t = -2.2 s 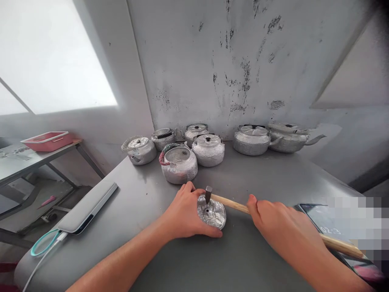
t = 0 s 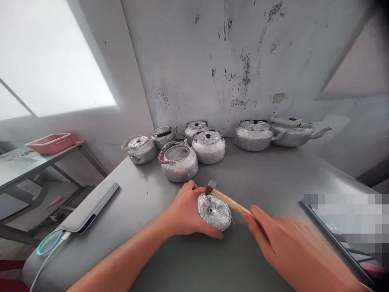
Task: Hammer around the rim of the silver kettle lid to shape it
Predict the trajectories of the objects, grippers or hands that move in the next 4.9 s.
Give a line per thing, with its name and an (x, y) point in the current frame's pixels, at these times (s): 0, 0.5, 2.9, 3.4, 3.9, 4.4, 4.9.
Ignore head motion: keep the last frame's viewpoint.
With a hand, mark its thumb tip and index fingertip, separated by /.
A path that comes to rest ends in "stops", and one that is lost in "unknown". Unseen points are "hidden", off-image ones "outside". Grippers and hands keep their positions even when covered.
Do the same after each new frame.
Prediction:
wooden-handled hammer: (238, 208) (238, 210) (241, 211) (236, 213) stops
right hand: (246, 218)/(260, 237) (249, 220)/(260, 237) (247, 222)/(262, 247) (248, 218)/(258, 248) unknown

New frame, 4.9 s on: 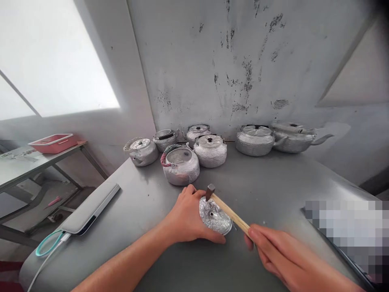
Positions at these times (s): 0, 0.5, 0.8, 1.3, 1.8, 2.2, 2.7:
wooden-handled hammer: (237, 219) (240, 216) (238, 216) (238, 217) (246, 214) (243, 214) (240, 217)
silver kettle lid: (215, 216) (216, 215) (216, 214) (216, 215) (215, 214) (211, 209) (213, 214)
left hand: (228, 246)/(210, 196) (227, 245)/(208, 195) (228, 246)/(210, 197) (228, 245)/(210, 195) (226, 243)/(208, 194) (223, 236)/(205, 191) (224, 243)/(210, 196)
right hand: (253, 230)/(254, 252) (255, 228)/(254, 245) (254, 230)/(253, 246) (254, 225)/(257, 249) (256, 222)/(261, 247) (248, 222)/(258, 249) (253, 225)/(250, 243)

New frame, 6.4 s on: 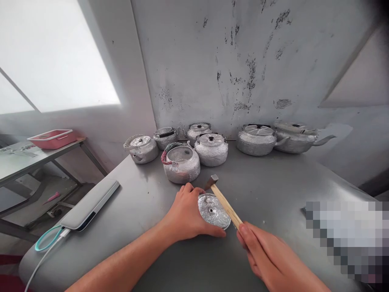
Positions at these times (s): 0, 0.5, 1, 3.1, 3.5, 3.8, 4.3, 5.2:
right hand: (238, 226)/(256, 260) (238, 226)/(255, 261) (239, 230)/(251, 261) (232, 223)/(227, 219) unknown

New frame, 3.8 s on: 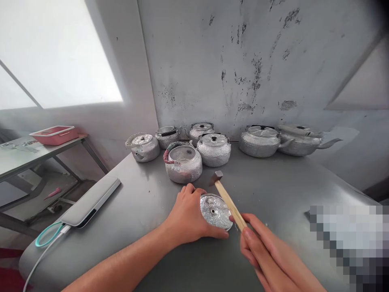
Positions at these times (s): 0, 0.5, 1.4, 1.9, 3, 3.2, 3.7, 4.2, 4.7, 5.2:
right hand: (238, 222)/(239, 242) (239, 226)/(244, 255) (239, 224)/(239, 253) (236, 227)/(243, 254) (237, 228)/(253, 260) (242, 224)/(253, 251) (238, 227)/(246, 255) stops

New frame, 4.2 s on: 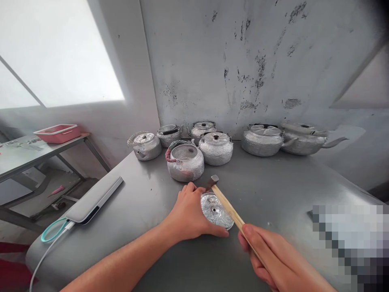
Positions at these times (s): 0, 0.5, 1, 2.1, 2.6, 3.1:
right hand: (243, 226)/(248, 254) (240, 228)/(248, 257) (242, 228)/(247, 254) (245, 228)/(243, 249) (242, 229)/(242, 251) (250, 225)/(244, 245)

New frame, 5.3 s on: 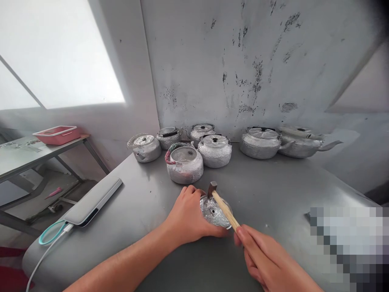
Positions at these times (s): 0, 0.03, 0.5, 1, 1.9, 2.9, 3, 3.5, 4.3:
wooden-handled hammer: (232, 221) (232, 221) (232, 220) (241, 221) (266, 223) (243, 223) stops
silver kettle lid: (216, 213) (216, 213) (216, 213) (215, 212) (221, 208) (219, 208) (219, 207) (222, 207) (222, 207)
left hand: (231, 236)/(209, 198) (231, 236)/(209, 198) (231, 235)/(209, 198) (231, 236)/(209, 198) (230, 232)/(214, 191) (226, 231)/(213, 190) (226, 231)/(213, 189) (203, 173)/(216, 177) (204, 182)/(203, 179)

